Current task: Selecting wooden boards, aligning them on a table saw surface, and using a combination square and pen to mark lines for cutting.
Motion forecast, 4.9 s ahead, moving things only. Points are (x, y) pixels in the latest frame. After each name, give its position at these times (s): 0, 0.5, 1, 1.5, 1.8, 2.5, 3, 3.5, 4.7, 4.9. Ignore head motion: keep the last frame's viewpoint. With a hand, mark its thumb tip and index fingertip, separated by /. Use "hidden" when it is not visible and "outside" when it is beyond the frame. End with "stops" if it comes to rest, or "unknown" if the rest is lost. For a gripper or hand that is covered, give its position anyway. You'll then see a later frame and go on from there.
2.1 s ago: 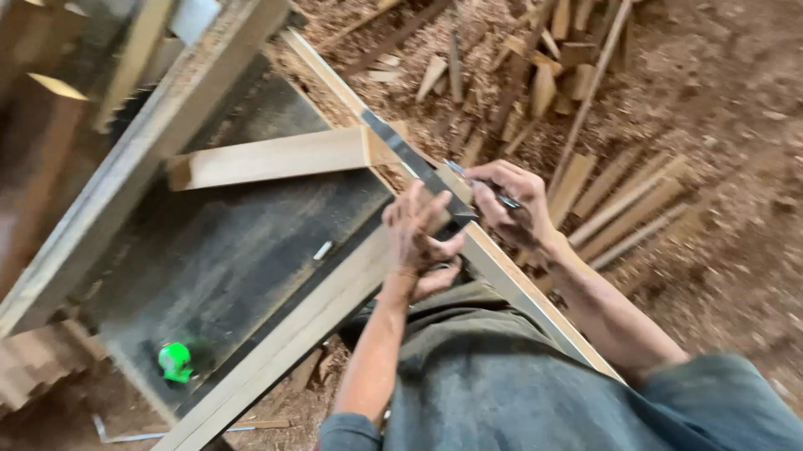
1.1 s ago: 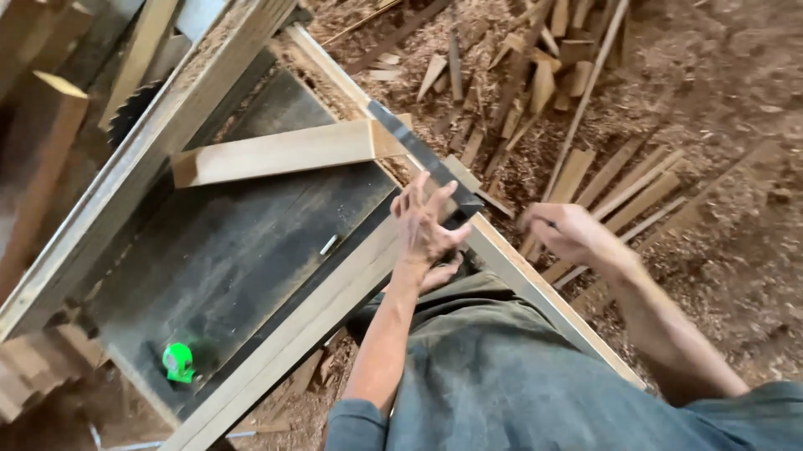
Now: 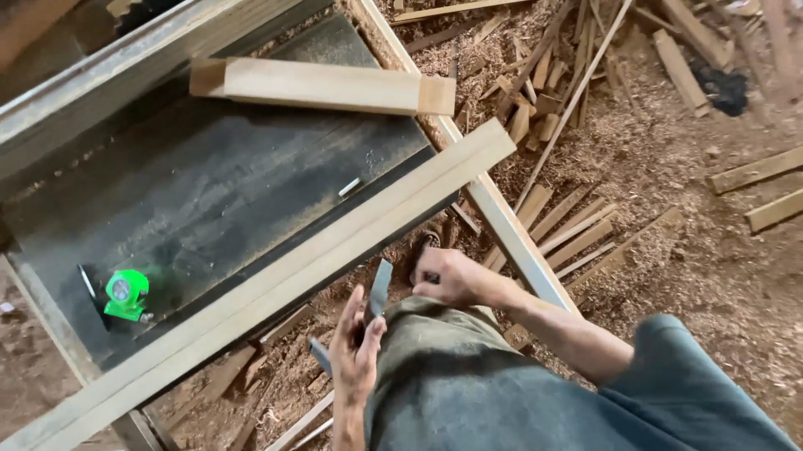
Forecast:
metal try square with black handle: (364, 319) (283, 437) outside outside outside outside outside outside outside outside
black and silver pen: (429, 277) (351, 332) (262, 395) (129, 439) (72, 430) (81, 423) outside (28, 439) (44, 428) (46, 427)
left hand: (377, 325)/(356, 291) (302, 435)/(286, 416) (260, 438)/(243, 427) outside outside outside outside outside outside outside
right hand: (414, 286)/(418, 289) (306, 426)/(309, 421) (243, 417)/(253, 427) outside (98, 444)/(43, 410) (98, 429)/(48, 403) outside outside/(11, 441) (22, 441)/(24, 433) (25, 439)/(25, 431)

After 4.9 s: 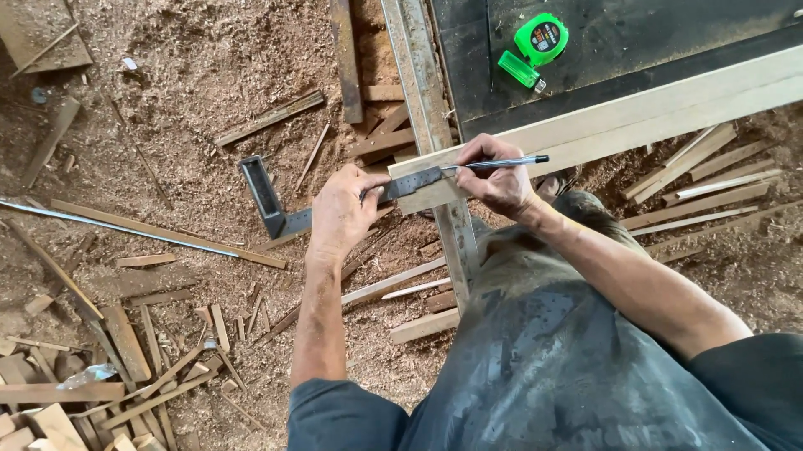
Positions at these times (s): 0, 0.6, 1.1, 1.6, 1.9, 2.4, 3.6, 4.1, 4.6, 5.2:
metal try square with black handle: (345, 205) (343, 206) (346, 233) (463, 177) (462, 181) (460, 181) (458, 179) (460, 193) (469, 198) (463, 186)
black and silver pen: (496, 163) (495, 164) (450, 235) (481, 110) (482, 113) (478, 127) (457, 123) (444, 175) (433, 179) (456, 121)
left hand: (378, 194)/(387, 186) (378, 193)/(388, 185) (288, 232)/(277, 224) (574, 217)/(550, 203) (531, 167)/(481, 163) (528, 155)/(474, 156) (531, 160)/(475, 158) (532, 159)/(476, 161) (529, 162)/(478, 163) (540, 167)/(491, 158)
right hand: (454, 170)/(458, 162) (455, 171)/(456, 163) (440, 228)/(440, 231) (478, 129)/(481, 130) (473, 133)/(479, 134) (469, 149)/(478, 150) (470, 139)/(469, 141) (447, 199)/(443, 193) (438, 196)/(437, 190) (460, 148)/(467, 134)

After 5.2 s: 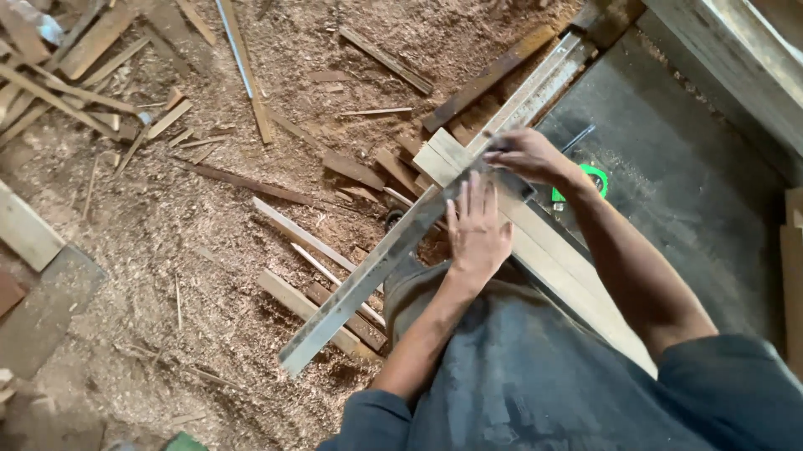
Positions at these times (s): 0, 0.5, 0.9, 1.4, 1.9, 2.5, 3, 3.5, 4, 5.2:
metal try square with black handle: (459, 184) (416, 252) (452, 269) (490, 200) (445, 137) (458, 146) (473, 132) stops
black and silver pen: (502, 147) (505, 298) (515, 316) (570, 209) (463, 242) (442, 209) (443, 215) (492, 215) (486, 179) (483, 176)
left hand: (509, 227)/(494, 185) (417, 250)/(419, 236) (421, 242)/(437, 234) (493, 297)/(499, 289) (456, 220)/(448, 160) (412, 195)/(431, 180) (415, 181)/(451, 161) stops
right hand: (485, 162)/(497, 164) (480, 310)/(480, 299) (495, 345)/(482, 309) (549, 213)/(544, 207) (439, 234)/(445, 228) (424, 191)/(425, 192) (436, 187)/(421, 196) (490, 202)/(482, 187) (481, 175)/(482, 156) (479, 173)/(479, 153)

